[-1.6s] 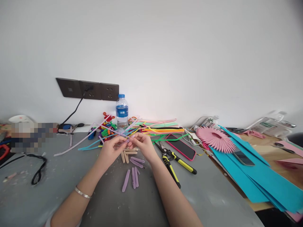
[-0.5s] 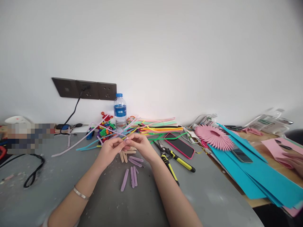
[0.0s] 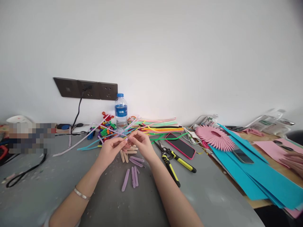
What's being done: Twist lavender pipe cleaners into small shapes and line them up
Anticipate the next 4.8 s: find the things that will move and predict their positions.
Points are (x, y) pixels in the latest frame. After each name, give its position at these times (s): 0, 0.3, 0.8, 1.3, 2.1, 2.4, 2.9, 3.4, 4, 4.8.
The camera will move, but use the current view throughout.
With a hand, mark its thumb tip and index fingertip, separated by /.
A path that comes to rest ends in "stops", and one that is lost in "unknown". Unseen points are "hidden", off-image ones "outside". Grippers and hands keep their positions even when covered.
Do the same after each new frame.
short folded lavender pipe cleaner: (127, 139) (126, 139) (128, 141) (128, 142) (127, 142) (127, 141) (127, 140) (136, 153) (137, 157) (137, 157)
left hand: (127, 141)/(129, 144) (128, 142)/(129, 145) (128, 143)/(131, 145) (128, 143)/(130, 147) (128, 145)/(130, 147) (128, 144)/(131, 145) (128, 142)/(129, 141) (133, 153)/(137, 152) (119, 140)/(123, 134) (116, 137)/(120, 129)
right hand: (130, 137)/(130, 139) (128, 138)/(129, 139) (129, 140)/(129, 140) (127, 144)/(131, 143) (128, 140)/(130, 142) (128, 139)/(129, 141) (130, 138)/(131, 142) (145, 132)/(138, 132) (146, 130)/(140, 129) (141, 130)/(137, 130)

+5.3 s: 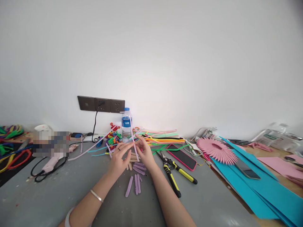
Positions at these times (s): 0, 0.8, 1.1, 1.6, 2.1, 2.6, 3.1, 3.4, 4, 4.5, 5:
lavender pipe cleaner: (133, 139) (131, 137) (134, 143) (134, 145) (144, 137) (143, 134) (146, 135) (144, 135) (144, 135) (143, 136) (142, 136)
long pale lavender pipe cleaner: (95, 146) (95, 146) (95, 146) (95, 146) (95, 146) (95, 146) (95, 146) (94, 146) (98, 145) (113, 134) (107, 133)
left hand: (130, 151)/(136, 143) (115, 138)/(116, 135) (121, 139)/(122, 140) (130, 145)/(129, 144) (129, 145)/(128, 144) (131, 148)/(133, 149) (111, 143)/(109, 137) (109, 146)/(107, 142) (111, 141)/(107, 136) (120, 144)/(122, 131) (114, 140)/(116, 130)
right hand: (135, 146)/(135, 136) (151, 137)/(150, 133) (154, 136)/(152, 133) (138, 141)/(134, 144) (139, 142)/(139, 139) (138, 142)/(137, 143) (140, 141)/(140, 144) (140, 141)/(140, 143) (141, 141)/(140, 142) (141, 141)/(142, 144) (141, 141)/(141, 144)

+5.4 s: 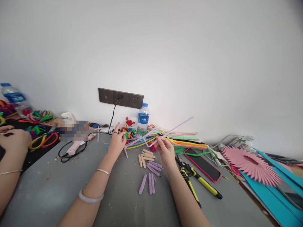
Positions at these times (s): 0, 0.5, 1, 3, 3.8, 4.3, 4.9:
lavender pipe cleaner: (165, 135) (165, 135) (163, 135) (163, 137) (159, 139) (162, 135) (162, 138)
pink hot glue gun: (75, 146) (75, 146) (79, 144) (77, 153) stops
left hand: (125, 135)/(129, 132) (129, 134)/(132, 133) (78, 154)/(81, 150) (108, 155)/(108, 150) (145, 141)/(142, 140) (148, 146)/(146, 148) (146, 146)/(145, 144)
right hand: (159, 139)/(158, 142) (159, 139)/(157, 143) (157, 139)/(155, 141) (155, 140)/(154, 142) stops

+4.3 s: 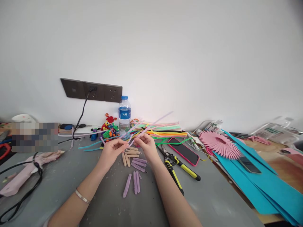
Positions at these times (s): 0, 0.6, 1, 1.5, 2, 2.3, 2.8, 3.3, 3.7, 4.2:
lavender pipe cleaner: (144, 131) (144, 134) (146, 136) (146, 136) (145, 143) (144, 145) (144, 142) (141, 135) (144, 139) (139, 136)
left hand: (129, 145)/(128, 146) (128, 145)/(127, 142) (125, 144)/(126, 142) (125, 143)/(127, 144) (126, 141)/(125, 139) (124, 139)/(123, 140) (126, 140)/(124, 140) (132, 150)/(126, 150) (130, 147)/(127, 148) (134, 155)/(130, 155)
right hand: (135, 138)/(137, 140) (136, 139)/(135, 139) (134, 139)/(134, 140) (135, 139)/(134, 140) (129, 142)/(131, 146) (127, 143)/(129, 143) (129, 143)/(129, 143) (131, 148)/(132, 148) (134, 147)/(134, 147) (132, 152)/(133, 151)

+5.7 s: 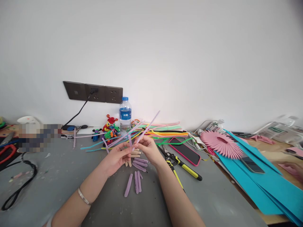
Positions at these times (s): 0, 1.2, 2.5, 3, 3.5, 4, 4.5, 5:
lavender pipe cleaner: (142, 135) (141, 136) (138, 150) (137, 148) (137, 144) (135, 143) (137, 149) (136, 150)
left hand: (134, 148)/(131, 148) (132, 149)/(132, 153) (128, 142)/(128, 142) (129, 142)/(127, 142) (128, 142)/(128, 142) (131, 145)/(128, 147) (137, 158)/(135, 162) (137, 160)/(136, 167)
right hand: (134, 145)/(136, 144) (132, 144)/(135, 142) (130, 145)/(130, 147) (130, 147)/(129, 149) (130, 145)/(131, 147) (133, 145)/(132, 146) (135, 154)/(136, 151) (136, 154)/(134, 148)

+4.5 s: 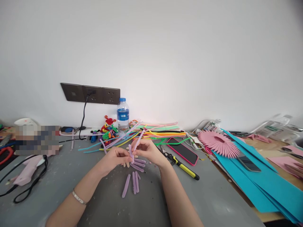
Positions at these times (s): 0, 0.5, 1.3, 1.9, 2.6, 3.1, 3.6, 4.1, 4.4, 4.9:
left hand: (134, 159)/(133, 162) (134, 160)/(133, 167) (132, 158)/(131, 167) (132, 150)/(130, 155) (132, 149)/(131, 153) (132, 151)/(131, 155) (132, 155)/(132, 159) (133, 155)/(133, 153) (132, 151)/(129, 151) (133, 150)/(131, 155)
right hand: (132, 154)/(133, 152) (133, 155)/(131, 149) (132, 149)/(133, 152) (130, 144)/(132, 148) (131, 146)/(135, 146) (133, 146)/(133, 146) (135, 155)/(133, 154) (135, 156)/(135, 152) (132, 149)/(134, 148) (131, 144)/(134, 143)

